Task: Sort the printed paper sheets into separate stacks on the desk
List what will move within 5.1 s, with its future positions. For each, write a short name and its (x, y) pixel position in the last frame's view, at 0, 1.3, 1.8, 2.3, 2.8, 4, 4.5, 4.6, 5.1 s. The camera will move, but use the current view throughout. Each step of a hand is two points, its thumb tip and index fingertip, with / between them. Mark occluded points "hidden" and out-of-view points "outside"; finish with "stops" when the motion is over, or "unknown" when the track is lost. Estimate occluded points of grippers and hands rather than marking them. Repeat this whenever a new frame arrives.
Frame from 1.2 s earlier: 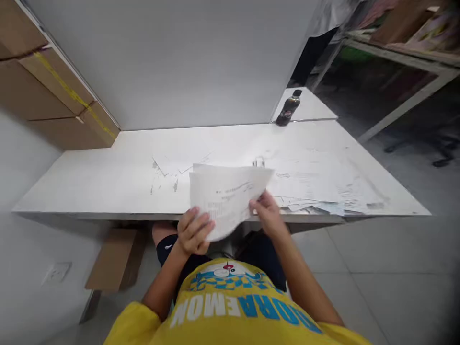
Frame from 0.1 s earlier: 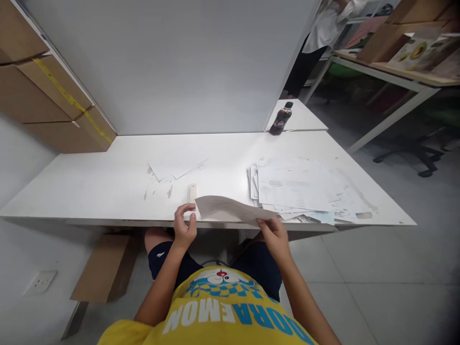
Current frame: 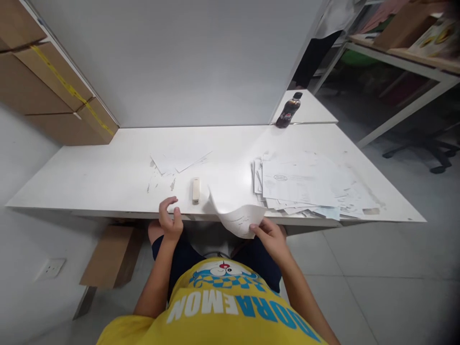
printed paper sheets: (237, 218) (224, 213) (262, 194) (294, 181) stops
white paper sheets: (181, 158) (181, 158) (181, 158) (186, 159) (190, 164) (232, 173) (229, 170) (234, 173) (226, 182)
left hand: (177, 208)/(176, 200) (195, 204)/(202, 199) (190, 201)/(198, 194) (189, 169)/(184, 163) (185, 174)/(183, 162) (194, 180)/(195, 178) (207, 198)/(210, 197) (213, 203)/(217, 204) (220, 217)/(218, 202)
right hand: (252, 224)/(247, 220) (250, 216)/(247, 208) (292, 198)/(287, 192) (270, 180)/(269, 167) (211, 175)/(211, 163) (235, 188)/(240, 172) (252, 189)/(247, 187) (254, 187)/(249, 185) (259, 187)/(255, 187)

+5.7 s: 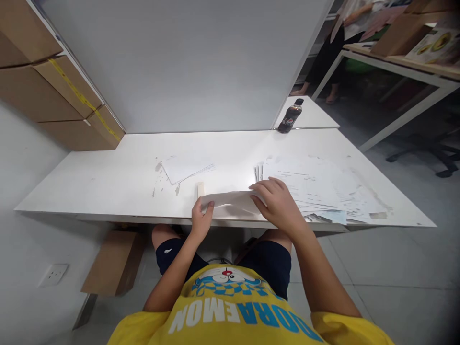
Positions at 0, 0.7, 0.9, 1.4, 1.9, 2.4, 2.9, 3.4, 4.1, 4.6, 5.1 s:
white paper sheets: (234, 199) (243, 201) (244, 201) (226, 220) (233, 219) (232, 223) (250, 214) (301, 186) stops
white paper sheets: (187, 168) (187, 168) (187, 168) (187, 168) (187, 168) (187, 168) (187, 168) (191, 166) (199, 172) (206, 169) (202, 167)
left hand: (212, 201)/(211, 200) (216, 209)/(212, 205) (215, 211)/(212, 209) (196, 224)/(197, 221) (202, 214)/(203, 202) (206, 213)/(207, 201) (198, 200)/(201, 187) (185, 174)/(183, 172) (183, 175)/(181, 168) (187, 179)/(189, 174) (186, 178)/(189, 178)
right hand: (254, 196)/(249, 191) (264, 203)/(263, 197) (264, 204)/(264, 197) (249, 222)/(245, 216) (252, 224)/(252, 217) (252, 225)/(249, 216) (279, 218)/(276, 208) (321, 190)/(340, 176) (216, 184)/(219, 171) (221, 180)/(226, 175) (220, 182)/(220, 173)

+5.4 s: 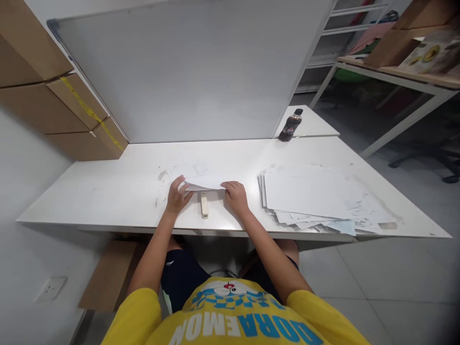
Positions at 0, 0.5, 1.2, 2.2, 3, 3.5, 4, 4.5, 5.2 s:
white paper sheets: (203, 186) (232, 215) (258, 210) (278, 219) (239, 236) (242, 232) (245, 230) (303, 201) (309, 207)
white paper sheets: hidden (196, 176) (196, 176) (196, 176) (196, 176) (196, 176) (196, 176) (198, 177) (259, 215)
left hand: (193, 190)/(189, 183) (197, 218)/(195, 218) (226, 213)/(220, 208) (233, 224)/(239, 220) (202, 246)/(205, 253) (207, 223)/(211, 211) (200, 213)/(208, 212) (187, 188)/(188, 187) (225, 221)/(231, 220)
right hand: (228, 189)/(219, 185) (260, 216)/(265, 196) (277, 219)/(279, 211) (291, 222)/(293, 211) (263, 238)/(262, 228) (265, 231)/(263, 220) (269, 228)/(266, 215) (323, 204)/(335, 192) (265, 216)/(288, 188)

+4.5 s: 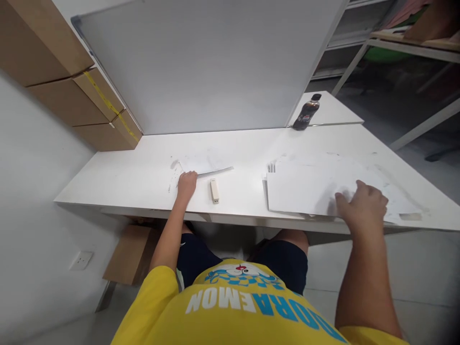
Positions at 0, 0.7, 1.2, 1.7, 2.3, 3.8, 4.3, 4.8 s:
white paper sheets: (207, 167) (265, 199) (266, 189) (255, 189) (241, 219) (306, 186) stops
printed paper sheets: hidden (204, 164) (204, 164) (204, 164) (204, 164) (206, 163) (218, 165) (271, 189)
left hand: (196, 177)/(198, 176) (232, 204)/(238, 203) (232, 196)/(232, 186) (225, 196)/(220, 189) (202, 202)/(202, 195) (202, 177)/(195, 168) (206, 174)/(208, 175) (243, 196)/(246, 197)
right hand: (335, 194)/(349, 182) (271, 201)/(297, 175) (281, 196)/(291, 182) (280, 195)/(279, 193) (264, 212)/(260, 203) (329, 190)/(346, 175) (319, 198)/(325, 187) (284, 196)/(316, 172)

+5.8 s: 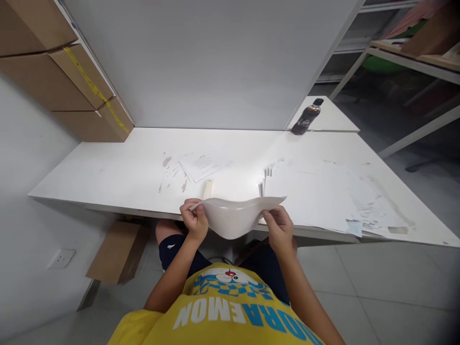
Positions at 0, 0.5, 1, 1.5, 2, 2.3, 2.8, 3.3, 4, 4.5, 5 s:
printed paper sheets: (234, 217) (245, 205) (240, 204) (236, 206) (231, 226) (234, 225) (238, 220) (287, 208) (326, 195) stops
white paper sheets: (203, 168) (203, 168) (203, 168) (203, 168) (203, 168) (203, 168) (203, 168) (203, 168) (210, 171) (256, 210) (222, 201)
left hand: (198, 206)/(194, 205) (206, 208)/(193, 200) (207, 205)/(197, 196) (204, 206)/(192, 193) (197, 206)/(197, 206) (200, 205)/(199, 198) (212, 210)/(211, 194) (207, 190)/(208, 179) (196, 176)/(199, 174) (219, 221)/(211, 219) (194, 198)/(199, 203)
right hand: (263, 210)/(262, 210) (277, 210)/(276, 209) (267, 211)/(268, 209) (262, 208)/(262, 206) (255, 221)/(254, 217) (259, 221)/(258, 217) (259, 219)/(257, 214) (320, 204)/(317, 200) (283, 208)/(287, 196) (265, 212)/(273, 192) (270, 206)/(274, 202)

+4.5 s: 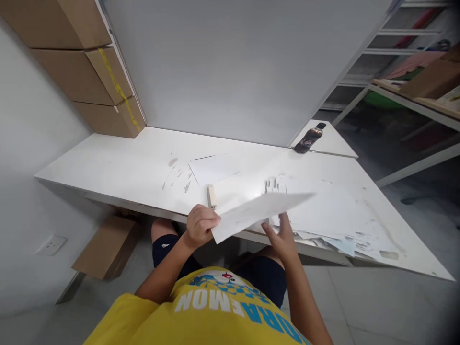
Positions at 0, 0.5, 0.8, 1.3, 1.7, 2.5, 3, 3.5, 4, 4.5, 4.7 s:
white paper sheets: (257, 212) (225, 200) (214, 209) (211, 211) (215, 216) (209, 210) (217, 213) (230, 219) (226, 212) (237, 223) (233, 225)
single white paper sheet: hidden (246, 208) (257, 202) (253, 206) (250, 208) (231, 163) (228, 166) stops
left hand: (220, 220)/(213, 218) (198, 196)/(201, 202) (198, 196)/(198, 207) (198, 197)/(193, 210) (208, 205)/(208, 207) (185, 206)/(190, 204) (205, 216)/(204, 205) (205, 206)/(205, 204) (201, 200)/(197, 198) (203, 216)/(199, 217) (203, 225)/(202, 223)
right hand: (265, 219)/(273, 201) (269, 214)/(274, 211) (282, 215)/(290, 217) (274, 218)/(281, 215) (269, 219)/(277, 216) (238, 173)/(245, 166) (242, 206)/(242, 201) (257, 211)/(257, 211) (251, 217)/(250, 217) (263, 225)/(257, 221) (272, 224)/(249, 230)

